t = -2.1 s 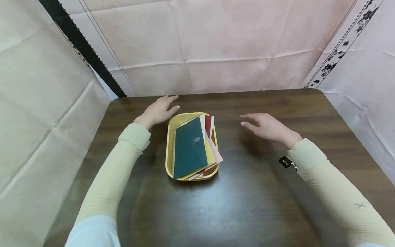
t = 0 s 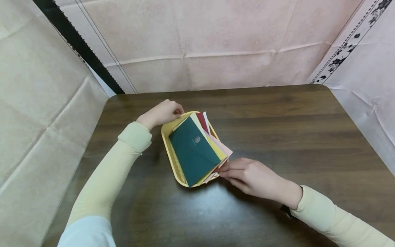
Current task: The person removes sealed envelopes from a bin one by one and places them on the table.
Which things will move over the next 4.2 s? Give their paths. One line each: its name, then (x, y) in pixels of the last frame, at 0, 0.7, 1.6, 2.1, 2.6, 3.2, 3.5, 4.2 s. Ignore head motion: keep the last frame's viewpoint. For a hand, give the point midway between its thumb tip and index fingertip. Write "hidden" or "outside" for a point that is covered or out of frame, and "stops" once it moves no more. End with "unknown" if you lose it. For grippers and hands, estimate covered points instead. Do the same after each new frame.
yellow plastic tray: (194, 148) (197, 148) (201, 154) stops
dark green envelope with logo: (194, 150) (202, 148) stops
cream envelope with gold emblem: (194, 119) (181, 122) (170, 139) (169, 138) (164, 135) stops
left hand: (181, 116) (166, 130) (159, 159) (160, 159) (158, 163) stops
right hand: (222, 179) (240, 152) (237, 138) (237, 140) (237, 121) (217, 133) (210, 139) (195, 141)

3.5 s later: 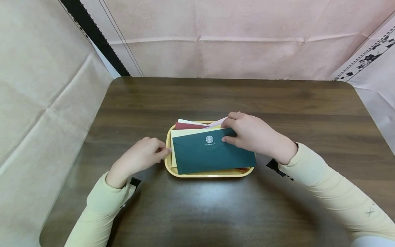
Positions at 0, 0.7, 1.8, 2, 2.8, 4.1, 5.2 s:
dark green envelope with logo: (214, 150) (212, 149) (218, 150) (224, 149) (231, 148) (236, 139) (264, 113)
right hand: (222, 136) (205, 137) (216, 139) (222, 138) (232, 137) (241, 123) (276, 94)

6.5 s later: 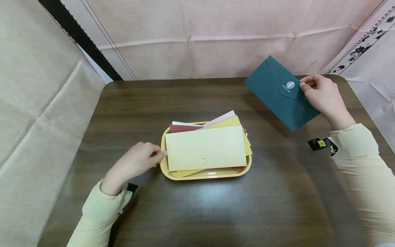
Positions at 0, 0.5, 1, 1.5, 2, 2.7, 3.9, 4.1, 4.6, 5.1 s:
dark green envelope with logo: (282, 93) (275, 99) (271, 106) (270, 110) (264, 113) stops
right hand: (300, 82) (291, 90) (284, 99) (279, 108) (276, 114) (275, 115) (269, 104) (261, 99) (230, 102) (220, 128)

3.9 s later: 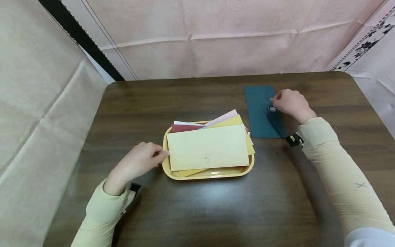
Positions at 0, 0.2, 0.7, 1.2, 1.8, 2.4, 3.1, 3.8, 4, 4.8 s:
cream envelope with gold emblem: (208, 148) (208, 148) (208, 148) (208, 148) (208, 148) (207, 148) (207, 149) (206, 151) (206, 151) (206, 138)
right hand: (272, 103) (264, 98) (232, 101) (222, 127) (212, 134) (205, 135) (203, 133) (202, 138) (202, 138) (205, 126)

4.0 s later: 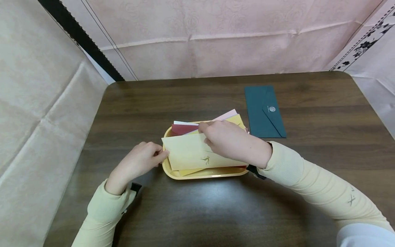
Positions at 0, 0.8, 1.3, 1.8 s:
cream envelope with gold emblem: (207, 150) (207, 138) (216, 128) (258, 96)
right hand: (202, 138) (206, 126) (217, 115) (269, 82)

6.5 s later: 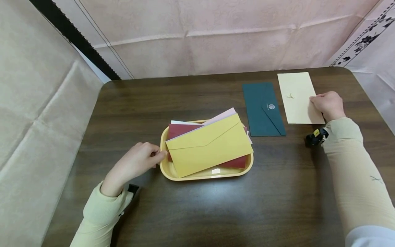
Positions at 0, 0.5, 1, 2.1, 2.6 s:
right hand: (311, 98) (311, 98) (310, 98) (329, 69) (295, 52)

